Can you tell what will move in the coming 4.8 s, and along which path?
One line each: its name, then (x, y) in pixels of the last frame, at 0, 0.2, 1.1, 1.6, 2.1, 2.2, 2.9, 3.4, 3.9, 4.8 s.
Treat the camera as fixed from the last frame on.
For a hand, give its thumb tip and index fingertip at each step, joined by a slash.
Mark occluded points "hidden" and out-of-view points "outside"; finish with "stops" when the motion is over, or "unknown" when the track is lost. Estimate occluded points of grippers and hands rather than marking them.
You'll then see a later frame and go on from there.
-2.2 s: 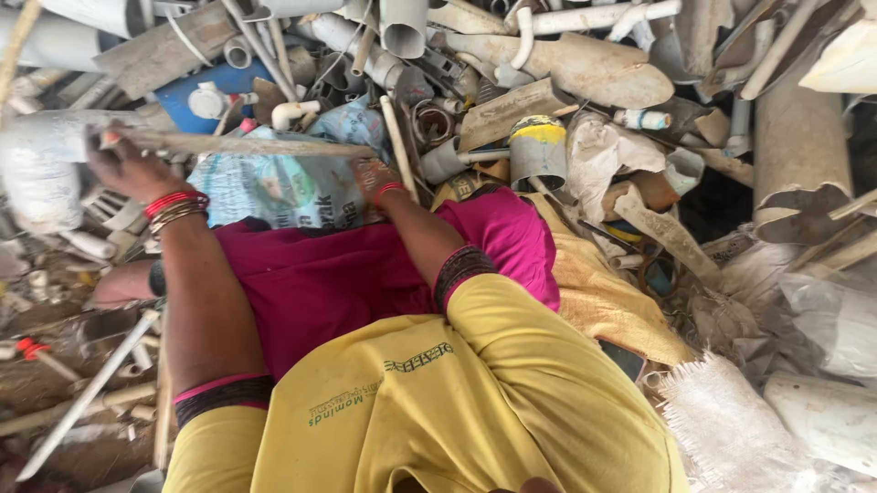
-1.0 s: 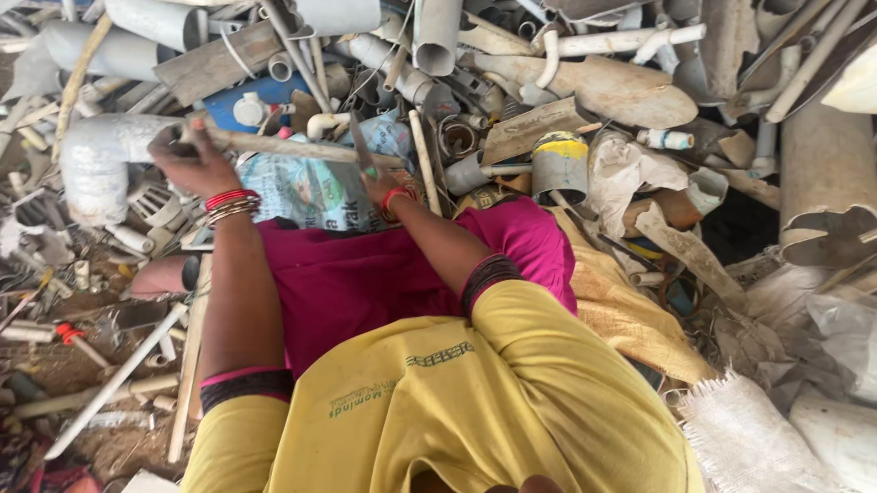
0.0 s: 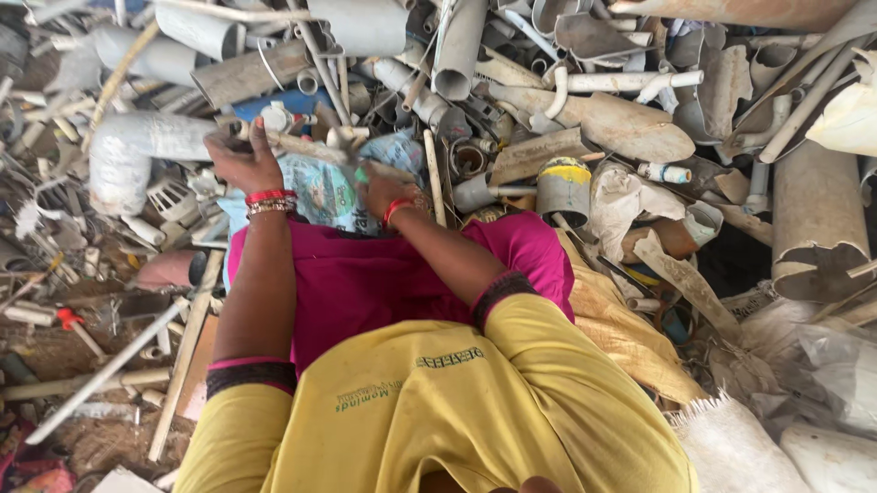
long dirty off-white pipe: (326, 152) (313, 153) (297, 162) (306, 158) (314, 158) (320, 164) (322, 163) (301, 168) (293, 178) (302, 174)
green-handled knife: (345, 148) (370, 168) (290, 159) (322, 163) (314, 171) (313, 172) (316, 178) (318, 181) (329, 186) (347, 193)
left hand: (257, 119)/(232, 129) (254, 121)/(232, 127) (236, 130)/(212, 119) (241, 127)/(214, 120) (237, 127)/(213, 122) (242, 128)/(219, 124) (243, 134)/(215, 124) (214, 139)/(184, 137) (172, 150)/(152, 179) (177, 147)/(159, 155)
right hand: (358, 184)/(366, 160) (363, 188)/(370, 166) (316, 191)/(321, 168) (328, 195)/(332, 170) (343, 193)/(343, 167) (330, 199)/(329, 171) (369, 200)/(375, 184) (357, 223)/(357, 205) (393, 222)/(393, 205) (367, 215)/(367, 215)

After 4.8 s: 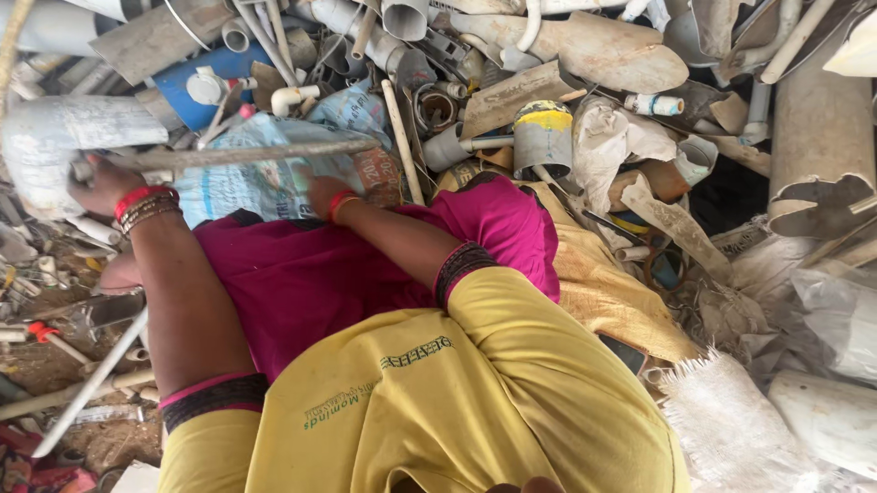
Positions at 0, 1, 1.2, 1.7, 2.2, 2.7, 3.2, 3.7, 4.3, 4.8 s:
long dirty off-white pipe: (236, 155) (230, 129) (252, 104) (417, 67) (350, 56) (328, 59) (316, 52) (313, 46) (301, 49) (305, 71)
green-handled knife: (293, 167) (301, 123) (303, 113) (361, 97) (429, 80) (290, 133) (355, 95) (340, 122) (324, 125) (331, 88)
left hand: (80, 148)/(64, 160) (111, 116)/(79, 113) (208, 98)/(180, 76) (315, 128)/(239, 62) (284, 119)/(244, 102) (281, 136)/(263, 127) (277, 132)/(267, 125) (275, 129)/(258, 120) (279, 132)/(253, 122) (274, 145)/(262, 136)
right hand: (319, 188)/(320, 187) (340, 186)/(339, 162) (308, 146)/(327, 108) (413, 33)/(423, 38) (440, 19)/(433, 25) (347, 156)/(347, 128) (376, 131)/(383, 113) (373, 148)/(379, 134) (362, 145)/(366, 131) (348, 125)/(355, 110)

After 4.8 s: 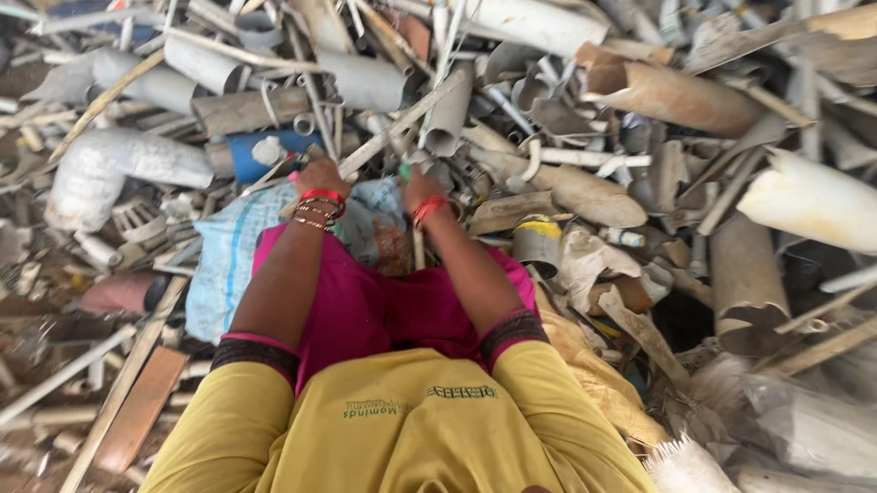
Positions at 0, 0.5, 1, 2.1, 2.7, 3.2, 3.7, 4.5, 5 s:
long dirty off-white pipe: (384, 138) (381, 159) (342, 194) (353, 163) (343, 164) (324, 164) (344, 156) (344, 157) (315, 163)
green-handled knife: (400, 153) (384, 165) (368, 196) hidden (351, 182) (354, 179) (358, 175) (329, 173) (348, 181)
left hand: (341, 184)/(333, 176) (332, 200)/(309, 186) (285, 217)/(268, 198) (285, 153)/(271, 139) (281, 144)/(263, 144) (242, 134)/(228, 140) (283, 134)/(276, 131) (289, 133)/(267, 130) (231, 136)/(215, 138)
right hand: (404, 181)/(411, 174) (385, 199)/(399, 192) (370, 213)/(372, 200) (374, 207)/(376, 190) (368, 214)/(369, 201) (385, 204)/(387, 192) (375, 198)/(377, 182) (359, 211)/(357, 201) (382, 208)/(386, 194)

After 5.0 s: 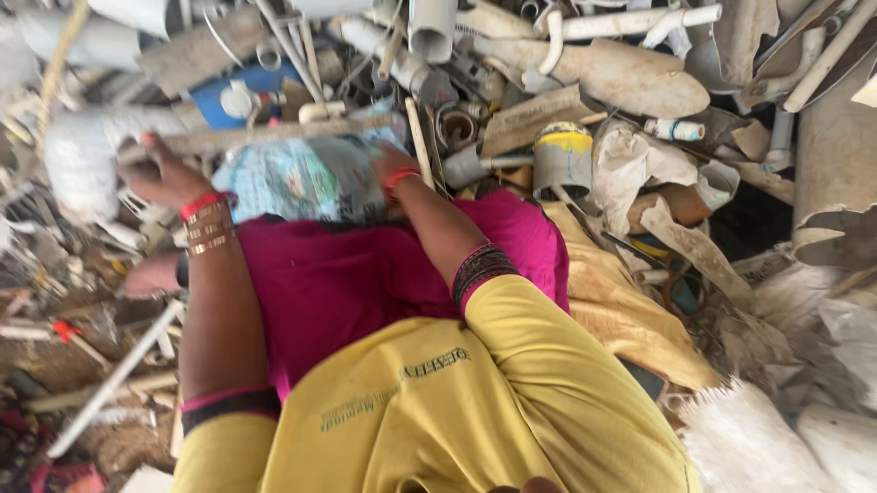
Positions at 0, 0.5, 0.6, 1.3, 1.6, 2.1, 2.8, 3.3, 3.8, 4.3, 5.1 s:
long dirty off-white pipe: (260, 136) (258, 137) (257, 144) (271, 130) (277, 139) (264, 148) (263, 145) (283, 136) (278, 133) (272, 136) (262, 135)
green-handled knife: (312, 139) (336, 142) (332, 155) (284, 142) (334, 159) (331, 172) (343, 168) (319, 159) (293, 149) (365, 168) hidden
left hand: (146, 134)/(132, 139) (132, 138)/(117, 146) (133, 143)/(120, 148) (167, 121)/(138, 132) (194, 133)/(169, 133) (170, 123)/(130, 134) (189, 109)/(153, 122) (229, 111)/(181, 106) (216, 120)/(177, 104) (209, 114)/(159, 110) (213, 116)/(150, 112)
right hand: (360, 161)/(363, 140) (359, 160)/(369, 143) (349, 170)/(359, 157) (338, 180)/(333, 157) (353, 182)/(356, 161) (340, 190)/(350, 172) (353, 191)/(358, 176) (365, 190)/(359, 181) (335, 199)/(342, 167) (353, 191)/(366, 164) (359, 185)/(367, 160)

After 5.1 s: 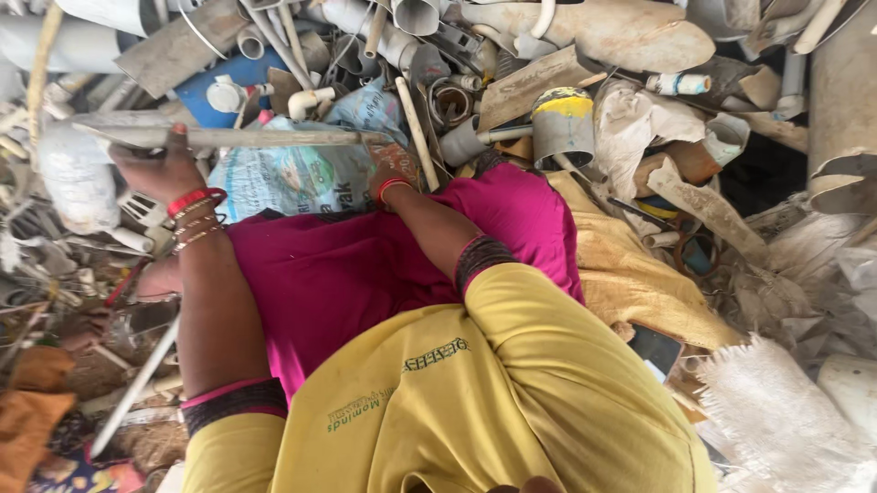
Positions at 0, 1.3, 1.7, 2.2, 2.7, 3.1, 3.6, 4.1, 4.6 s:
long dirty off-white pipe: (236, 138) (248, 123) (237, 142) (241, 128) (222, 136) (217, 142) stops
green-handled knife: hidden (294, 156) (278, 165) (279, 160) (283, 163) (287, 165) (291, 168) (310, 164) hidden
left hand: (181, 125)/(117, 127) (188, 115)/(159, 104) (172, 129)/(108, 138) (174, 118)/(117, 116) (151, 127)/(83, 144) (143, 125)/(92, 149) (160, 135)/(90, 147) (156, 119)/(138, 140) (157, 121)/(109, 131)
right hand: (344, 177)/(350, 150) (329, 199)/(303, 176) (315, 197)/(299, 187) (312, 194)/(295, 181) (330, 181)/(325, 168) (346, 185)/(342, 169) (317, 180)/(309, 154) (318, 190)/(306, 175) (336, 174)/(333, 152)

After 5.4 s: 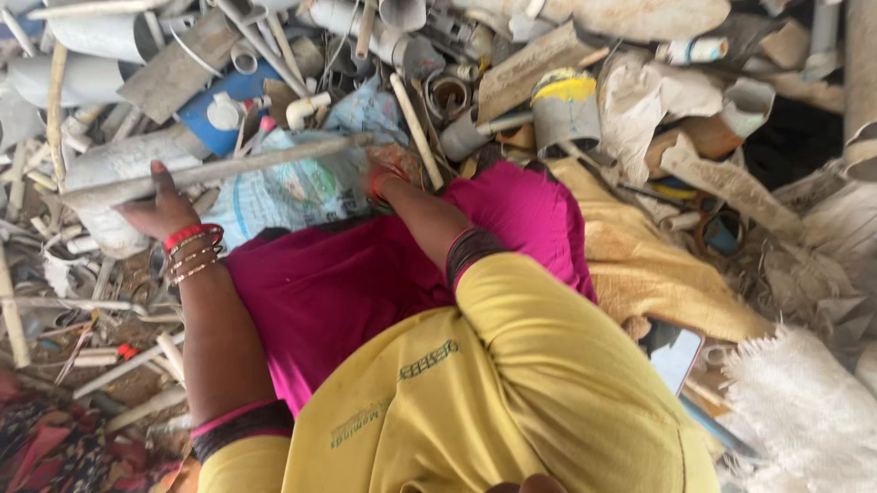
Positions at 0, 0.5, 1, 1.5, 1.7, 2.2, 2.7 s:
green-handled knife: hidden hidden hidden hidden (332, 167) (337, 165) (422, 77)
left hand: (153, 162)/(107, 177) (159, 175)/(121, 182) (161, 162)/(149, 162) (168, 159)/(121, 165) (165, 161)/(122, 172) (189, 174)/(130, 184) (130, 183)/(128, 195)
right hand: (338, 181)/(339, 155) (354, 189)/(351, 164) (375, 189)/(372, 165) (351, 182)/(349, 166) (339, 190)/(337, 175) (338, 190)/(333, 161) (390, 88)/(398, 88)

